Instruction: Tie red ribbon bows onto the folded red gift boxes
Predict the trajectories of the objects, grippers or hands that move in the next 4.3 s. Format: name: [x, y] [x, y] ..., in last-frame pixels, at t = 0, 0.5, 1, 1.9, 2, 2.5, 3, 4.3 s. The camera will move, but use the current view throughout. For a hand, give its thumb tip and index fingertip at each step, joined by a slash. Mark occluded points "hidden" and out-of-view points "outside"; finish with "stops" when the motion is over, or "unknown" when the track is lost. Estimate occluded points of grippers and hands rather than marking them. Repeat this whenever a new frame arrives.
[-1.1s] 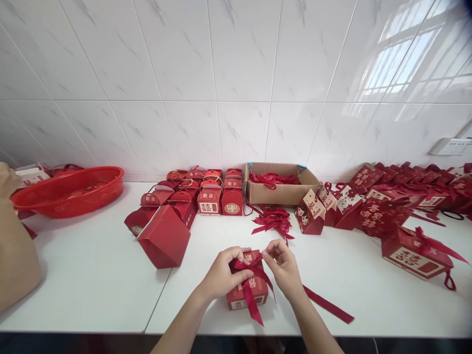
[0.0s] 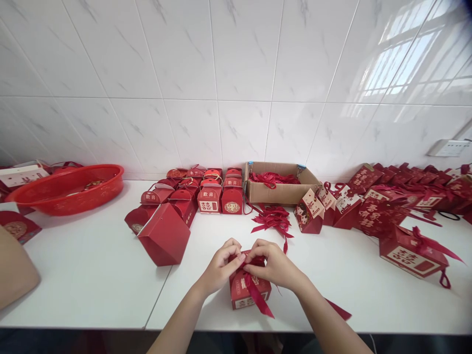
small red gift box with gold lettering: [250, 285] [249, 284] [252, 282] [255, 282] [255, 282] [256, 283] [344, 239] [344, 239]
red satin ribbon bow: [247, 271] [251, 269] [250, 266] [252, 264] [252, 265] [254, 268] [364, 248] [364, 248]
left hand: [246, 253]/[239, 267] [248, 261]/[237, 264] [251, 258]/[238, 263] [252, 261]/[247, 264] [252, 258]/[248, 265] [252, 264]/[240, 270] [236, 255]/[241, 244] [238, 276]/[240, 275]
right hand: [246, 267]/[243, 267] [251, 266]/[250, 264] [258, 252]/[259, 256] [263, 252]/[265, 253] [263, 251]/[265, 253] [262, 250]/[263, 250] [278, 269]/[270, 238] [334, 276]/[339, 266]

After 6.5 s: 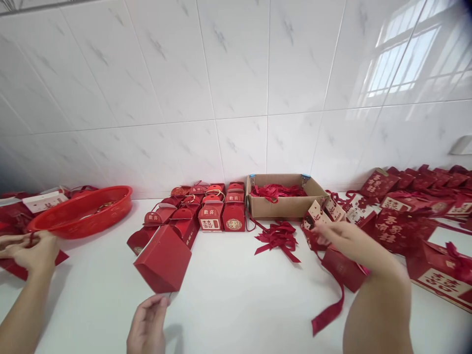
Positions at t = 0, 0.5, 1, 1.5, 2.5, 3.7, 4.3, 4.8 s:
triangular red gift box with cartoon print: [316, 224] [320, 222] [327, 237] [317, 242] stops
left hand: [166, 298]/[161, 300] [259, 211]/[260, 192] [266, 226]/[265, 219] [264, 230]/[267, 227] stops
right hand: [316, 227]/[323, 237] [315, 226]/[319, 242] [321, 228]/[318, 241] [290, 216]/[286, 213] unknown

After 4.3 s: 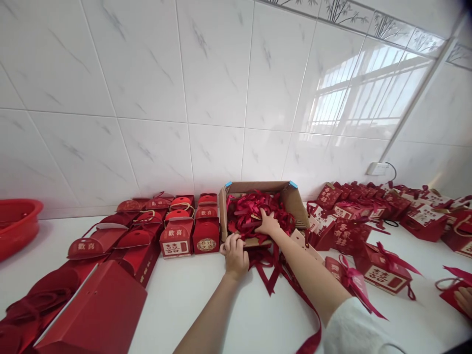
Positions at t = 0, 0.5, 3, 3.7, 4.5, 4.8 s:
long loose red ribbon: [315, 314] [315, 314] [315, 314] [315, 314] [284, 323] [270, 311]
small pile of red ribbons: [264, 262] [264, 262] [264, 262] [264, 262] [246, 252] [254, 267]
left hand: [241, 252]/[246, 247] [241, 250]/[245, 245] [242, 248]/[247, 230] [243, 246]/[244, 234] [227, 257]/[232, 243] [247, 286]/[248, 274]

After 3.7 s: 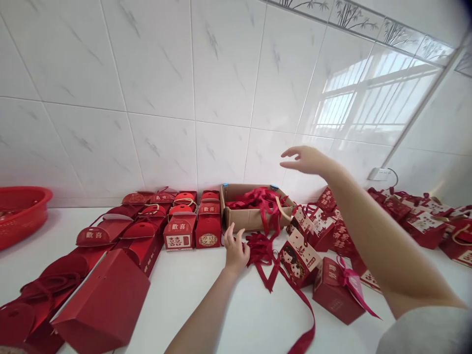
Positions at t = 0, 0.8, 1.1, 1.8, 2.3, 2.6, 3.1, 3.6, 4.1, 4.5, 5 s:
long loose red ribbon: [310, 312] [282, 318] [269, 306] stops
small pile of red ribbons: [260, 250] [249, 249] [256, 263] [251, 261] stops
large tangled bunch of red ribbons: [258, 202] [258, 202] [258, 202] [258, 202] [258, 202] [258, 202] [264, 213] stops
left hand: [243, 243]/[245, 231] [227, 253]/[232, 239] [245, 280]/[247, 269] [245, 276]/[242, 256] [234, 268]/[237, 243] [232, 268]/[236, 245] [233, 268]/[235, 247] stops
right hand: [282, 165]/[282, 159] [298, 347]/[288, 345] [276, 344]/[263, 323] [251, 220]/[253, 206] [259, 225]/[259, 229] [261, 214]/[260, 215] [258, 218]/[261, 218] [248, 222]/[249, 215] [247, 230]/[249, 223] [253, 229]/[252, 222] [253, 220]/[252, 222]

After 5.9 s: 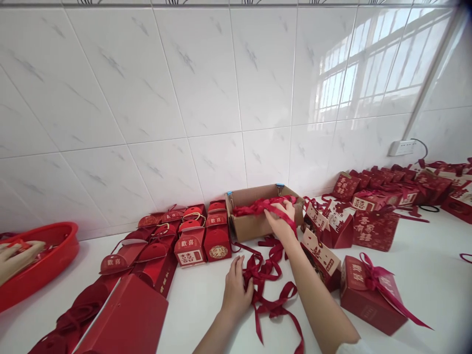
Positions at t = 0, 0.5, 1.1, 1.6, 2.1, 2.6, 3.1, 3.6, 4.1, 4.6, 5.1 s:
small gold metal fastener: hidden [272, 219] [237, 264] [240, 270] [256, 311] [245, 332] outside outside [261, 336] [249, 326] [245, 310]
plain red folded gift box: [125, 317] [125, 317] [125, 317] [125, 317] [125, 317] [125, 317] [125, 317] [125, 317] [127, 332] [195, 315] [237, 318]
left hand: [247, 279]/[244, 257] [242, 271]/[242, 257] [222, 265]/[233, 258] [233, 272]/[239, 272] [255, 295]/[257, 313] [235, 325]/[241, 338] outside outside [110, 329]/[90, 329] [167, 301]/[145, 297] [201, 288]/[202, 285]
right hand: [268, 210]/[267, 210] [275, 218]/[275, 214] [248, 267]/[241, 267] [248, 273]/[244, 271] [260, 314]/[264, 326] [250, 333]/[252, 346] outside outside [263, 326]/[268, 337] [248, 324]/[255, 329] [247, 310]/[249, 315]

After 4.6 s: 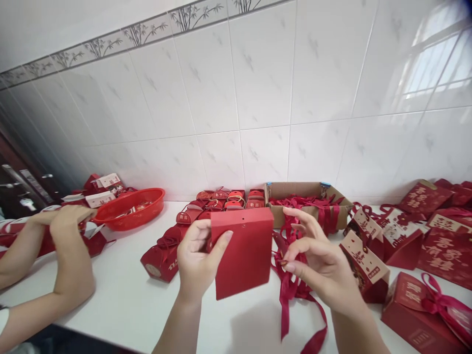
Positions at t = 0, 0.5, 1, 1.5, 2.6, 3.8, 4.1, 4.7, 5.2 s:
small gold metal fastener: [282, 263] [280, 254] [276, 243] [280, 237] [269, 250] [280, 228] [282, 225] [272, 236] [268, 233]
plain red folded gift box: [242, 252] [272, 262] [266, 260] [273, 253] [263, 243] [242, 238] [252, 248] [258, 248] [263, 249]
left hand: [230, 232]/[217, 227] [252, 230]/[252, 229] [256, 227]/[254, 229] [262, 239]/[267, 236] [263, 255]/[245, 249] [233, 218]/[221, 225] [253, 227]/[243, 231] [259, 228]/[250, 232] [256, 230]/[258, 239]
right hand: [282, 261]/[287, 266] [282, 254]/[283, 257] [279, 243]/[279, 245] [284, 237]/[292, 231] [269, 248]/[277, 237] [286, 228]/[285, 234] [290, 225]/[285, 223] [277, 239]/[270, 239] [275, 239]/[267, 239]

